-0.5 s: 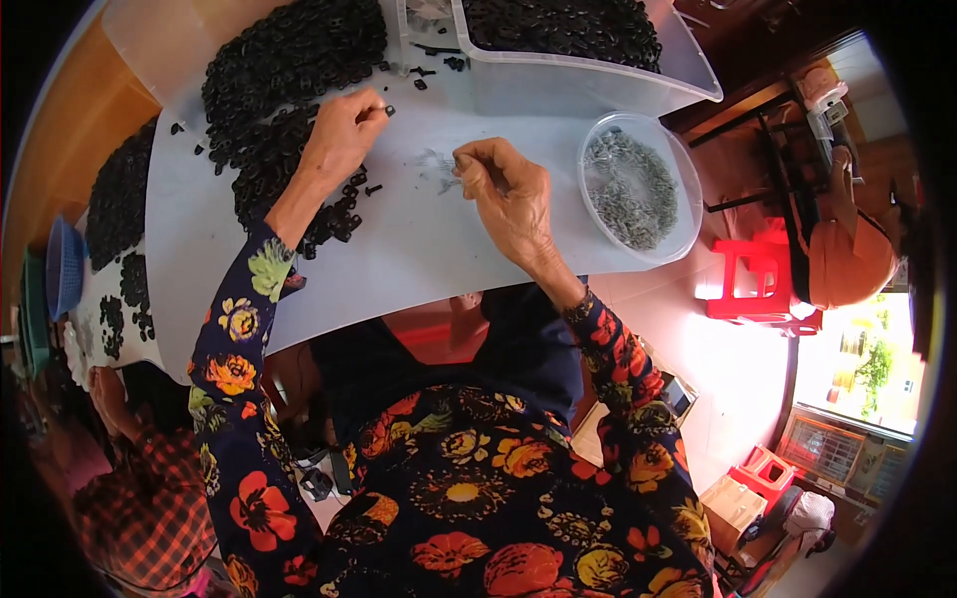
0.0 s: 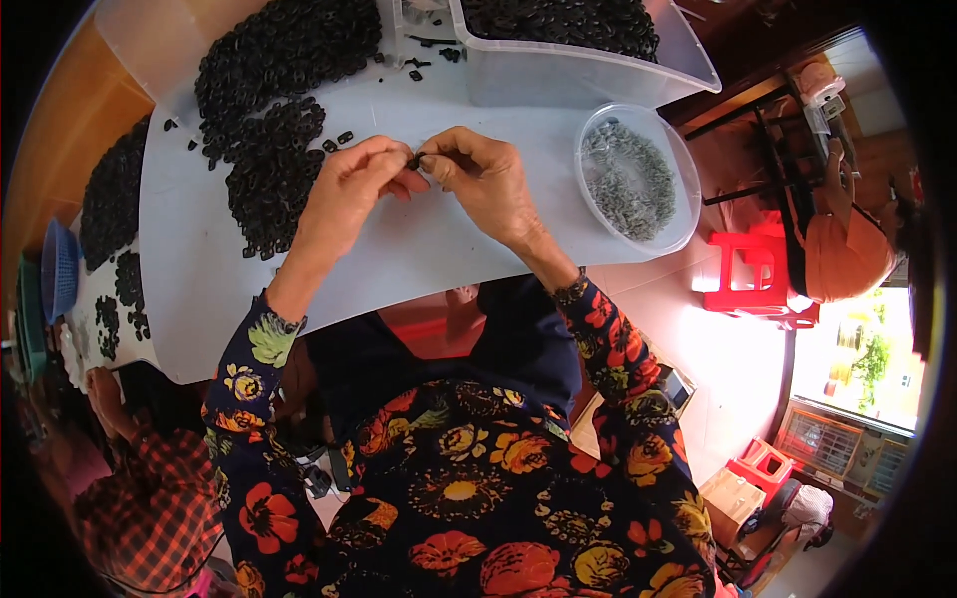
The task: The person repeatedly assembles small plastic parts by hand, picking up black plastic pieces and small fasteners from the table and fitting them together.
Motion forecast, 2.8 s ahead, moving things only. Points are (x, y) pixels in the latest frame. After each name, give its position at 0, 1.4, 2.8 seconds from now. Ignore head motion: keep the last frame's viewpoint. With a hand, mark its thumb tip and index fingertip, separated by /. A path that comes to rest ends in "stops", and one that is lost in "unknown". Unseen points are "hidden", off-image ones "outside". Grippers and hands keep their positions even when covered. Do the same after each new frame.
small black plastic piece: (414, 161) (412, 203) (408, 214)
left hand: (401, 155)/(410, 164) (399, 194)/(416, 205) (402, 217)/(411, 215)
right hand: (428, 163)/(427, 157) (428, 202)/(418, 190) (438, 158)/(437, 158)

